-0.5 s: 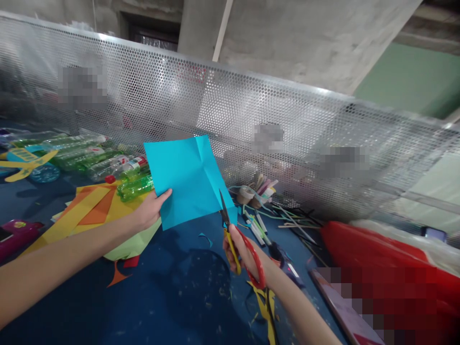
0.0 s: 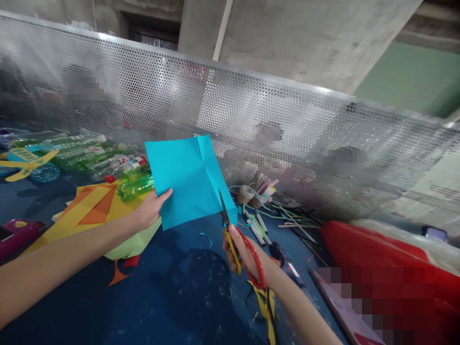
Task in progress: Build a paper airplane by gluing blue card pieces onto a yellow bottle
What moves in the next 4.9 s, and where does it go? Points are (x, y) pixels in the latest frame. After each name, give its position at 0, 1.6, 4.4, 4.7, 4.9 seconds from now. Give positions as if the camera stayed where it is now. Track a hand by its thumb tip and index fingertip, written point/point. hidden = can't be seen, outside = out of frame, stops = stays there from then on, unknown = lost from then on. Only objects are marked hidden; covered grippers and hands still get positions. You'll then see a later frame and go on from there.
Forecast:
blue card sheet: (188, 180) (189, 180) (198, 187) stops
left hand: (175, 188)/(177, 181) (174, 186)/(175, 181) (182, 195)/(184, 201) stops

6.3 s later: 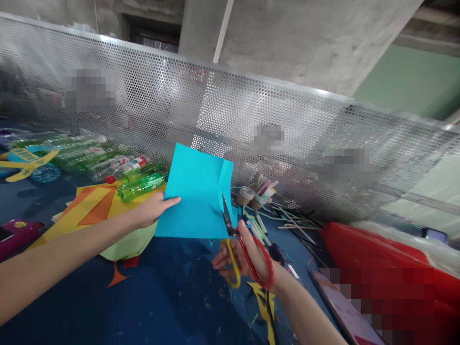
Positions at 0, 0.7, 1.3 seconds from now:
right hand: (240, 221)/(224, 257) (236, 221)/(223, 245) (238, 222)/(233, 257)

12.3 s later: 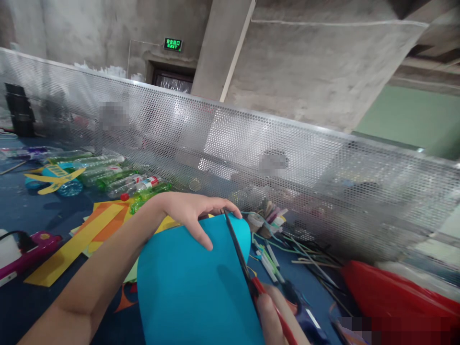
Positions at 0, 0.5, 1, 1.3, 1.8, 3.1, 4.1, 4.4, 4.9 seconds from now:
blue card sheet: (195, 286) (196, 286) (165, 293) (137, 271) (143, 249) stops
red and yellow scissors: (255, 286) (254, 284) (269, 266) (259, 266) (251, 265) (256, 267) stops
long blue card strip: hidden hidden (227, 279) (182, 244) (180, 221) (218, 268) (219, 270) (225, 280) (229, 311)
left hand: (212, 254)/(244, 218) (208, 254)/(242, 217) (187, 240)/(212, 227) (142, 219)/(157, 218) (193, 194)/(193, 189) (218, 241)/(217, 242) (219, 246)/(220, 247) (214, 237)/(216, 239) (215, 237)/(215, 238)
right hand: (241, 277)/(236, 258) (251, 284)/(236, 296) (250, 253)/(255, 279) (258, 267)/(262, 272) (255, 265)/(258, 260) (219, 274)/(219, 286) (222, 270)/(223, 275) (253, 252)/(248, 276) (225, 275)/(233, 275)

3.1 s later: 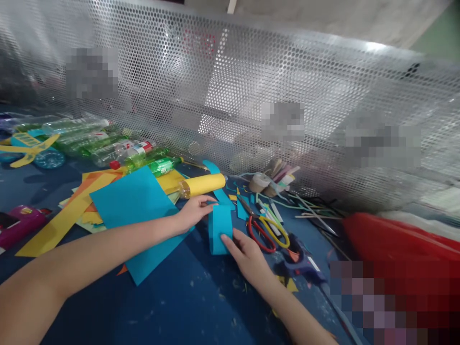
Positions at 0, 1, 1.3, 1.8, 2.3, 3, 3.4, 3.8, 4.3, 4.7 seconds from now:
long blue card strip: (221, 229) (223, 230) (229, 239) (233, 265) (210, 276) (210, 284) (229, 288) (234, 291) stops
left hand: (221, 204)/(220, 204) (222, 208)/(223, 209) (217, 200)/(219, 202) (218, 200)/(218, 201) (218, 208)/(216, 205) (211, 241)/(226, 240) (224, 269)/(237, 254) (229, 275)/(241, 254) (232, 272)/(241, 256) (228, 231)/(233, 215)
right hand: (223, 235)/(223, 245) (225, 231)/(227, 234) (260, 213)/(253, 235) (229, 235)/(237, 234) (225, 244)/(226, 246) (257, 228)/(256, 218) (264, 218)/(263, 217) (272, 221)/(275, 219) (276, 224)/(273, 219) (278, 204)/(273, 206)

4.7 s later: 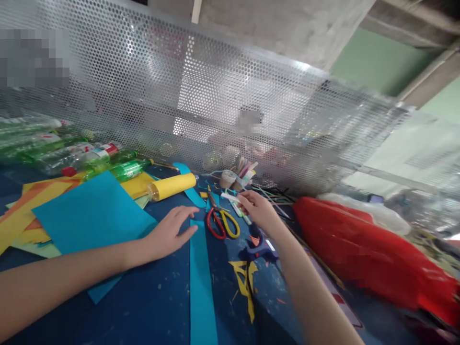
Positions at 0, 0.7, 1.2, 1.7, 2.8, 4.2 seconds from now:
white marker pen: (231, 197) (209, 220) (213, 214) (224, 216) (213, 220) (213, 221)
left hand: (195, 228)/(200, 212) (194, 227)/(193, 231) (197, 223)/(191, 221) (186, 263)/(203, 248) (184, 280)/(203, 245) (190, 271)/(203, 247)
right hand: (239, 197)/(237, 200) (195, 214)/(202, 220) (213, 201)/(210, 210) (213, 203)/(208, 211) (205, 212)/(210, 219) (203, 211)/(207, 218)

